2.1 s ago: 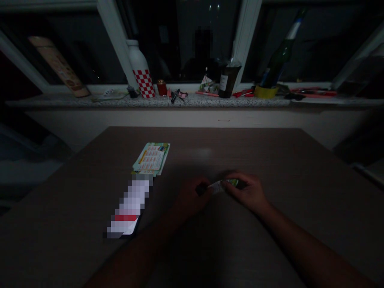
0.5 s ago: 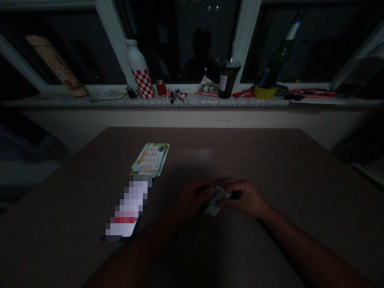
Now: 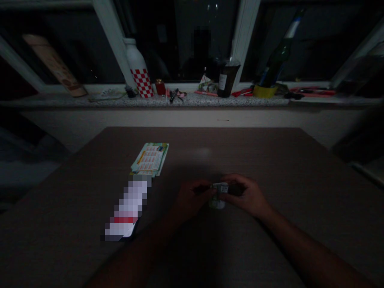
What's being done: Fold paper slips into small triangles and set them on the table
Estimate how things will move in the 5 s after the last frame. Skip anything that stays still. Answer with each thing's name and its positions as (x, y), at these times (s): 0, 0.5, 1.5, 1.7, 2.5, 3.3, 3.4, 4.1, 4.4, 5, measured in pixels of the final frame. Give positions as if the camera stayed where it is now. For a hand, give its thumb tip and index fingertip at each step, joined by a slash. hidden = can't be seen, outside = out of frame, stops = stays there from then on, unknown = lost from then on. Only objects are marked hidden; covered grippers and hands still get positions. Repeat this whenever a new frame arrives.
green and white printed paper slip: (218, 195) (219, 193) (216, 193) (216, 193) (215, 193) (214, 190) (215, 190) (214, 188) (212, 187) (212, 184)
left hand: (215, 192)/(214, 191) (213, 189)/(214, 189) (213, 189)/(215, 190) (213, 190)/(215, 191) (209, 185)/(210, 186) (207, 183)/(208, 185) (207, 183)/(208, 185) (206, 182)/(206, 184) stops
right hand: (220, 197)/(222, 184) (222, 193)/(221, 188) (224, 190)/(221, 191) (224, 190)/(221, 192) (223, 191)/(219, 188) (222, 190)/(220, 191) (222, 190)/(220, 191) (221, 191)/(220, 192) stops

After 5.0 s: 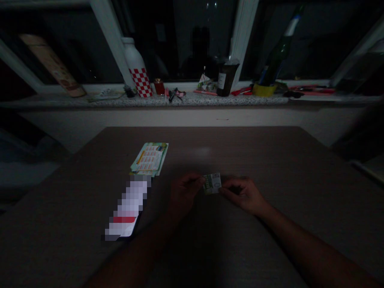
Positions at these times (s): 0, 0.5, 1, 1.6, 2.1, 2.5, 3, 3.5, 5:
green and white printed paper slip: (212, 183) (210, 183) (216, 188) (217, 191) (218, 191) (217, 191) (218, 192) stops
left hand: (204, 180)/(204, 181) (202, 178)/(202, 180) (208, 186)/(209, 187) (212, 189)/(211, 188) (212, 190)/(212, 190) (211, 190)/(211, 190) (214, 194)/(217, 194) (217, 196)/(218, 196) (219, 199)/(221, 199)
right hand: (221, 190)/(220, 194) (221, 190)/(220, 193) (225, 187)/(223, 186) (225, 189)/(224, 188) (226, 189)/(224, 189) (226, 190)/(224, 190) (224, 195)/(222, 194) (224, 198)/(222, 196) (224, 200)/(226, 200)

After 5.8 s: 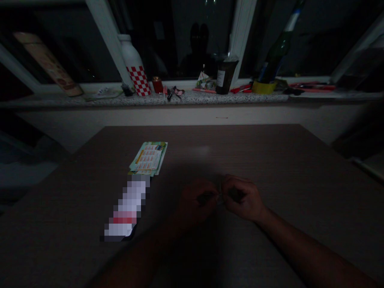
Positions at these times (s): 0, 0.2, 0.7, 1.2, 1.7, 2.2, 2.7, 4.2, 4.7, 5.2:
green and white printed paper slip: (220, 194) (220, 194) (221, 196) (219, 193) (220, 197) (220, 200) (221, 197) hidden (220, 196) (226, 189)
left hand: (218, 197)/(218, 198) (218, 197)/(218, 198) (218, 200)/(220, 199) (215, 196)/(218, 195) (218, 200)/(220, 199) (219, 202)/(220, 202) (218, 199)/(222, 200) (219, 200)/(222, 196) (211, 197)/(213, 197) (196, 187)/(198, 186)
right hand: (224, 197)/(227, 198) (224, 197)/(227, 198) (223, 199)/(225, 200) (224, 196)/(223, 194) (223, 200)/(222, 200) (222, 202)/(223, 203) (224, 198)/(225, 200) (222, 199)/(222, 200) (228, 199)/(229, 203) (238, 190)/(240, 192)

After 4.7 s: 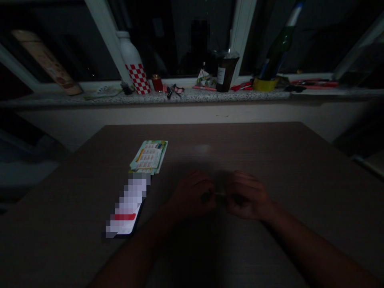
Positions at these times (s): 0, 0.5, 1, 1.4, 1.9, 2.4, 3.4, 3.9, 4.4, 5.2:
green and white printed paper slip: (220, 194) (226, 187) (216, 187) (217, 188) (219, 185) (219, 179) (219, 188) stops
left hand: (211, 195)/(213, 195) (196, 185)/(197, 184) (210, 183)/(212, 184) (211, 182)/(211, 185) (217, 198)/(216, 177) (215, 186)/(212, 177) (208, 200)/(216, 197) (210, 202)/(217, 198) (209, 202)/(217, 199) (212, 186)/(211, 187)
right hand: (228, 197)/(229, 200) (238, 188)/(240, 190) (229, 182)/(228, 180) (229, 178)/(227, 182) (228, 173)/(227, 177) (221, 190)/(219, 167) (224, 183)/(220, 181) (224, 194)/(216, 181) (223, 196)/(216, 182) (223, 192)/(216, 182)

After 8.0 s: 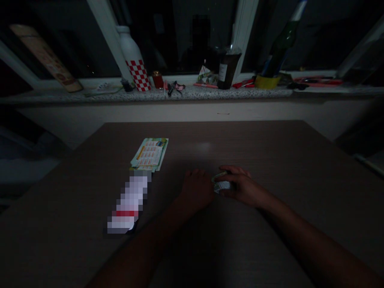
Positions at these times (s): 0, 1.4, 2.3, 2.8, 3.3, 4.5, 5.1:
left hand: (213, 183)/(209, 182) (213, 183)/(209, 181) (213, 183)/(209, 182) (213, 183)/(209, 182) (215, 185)/(209, 182) (222, 190)/(209, 183) (223, 193)/(210, 183)

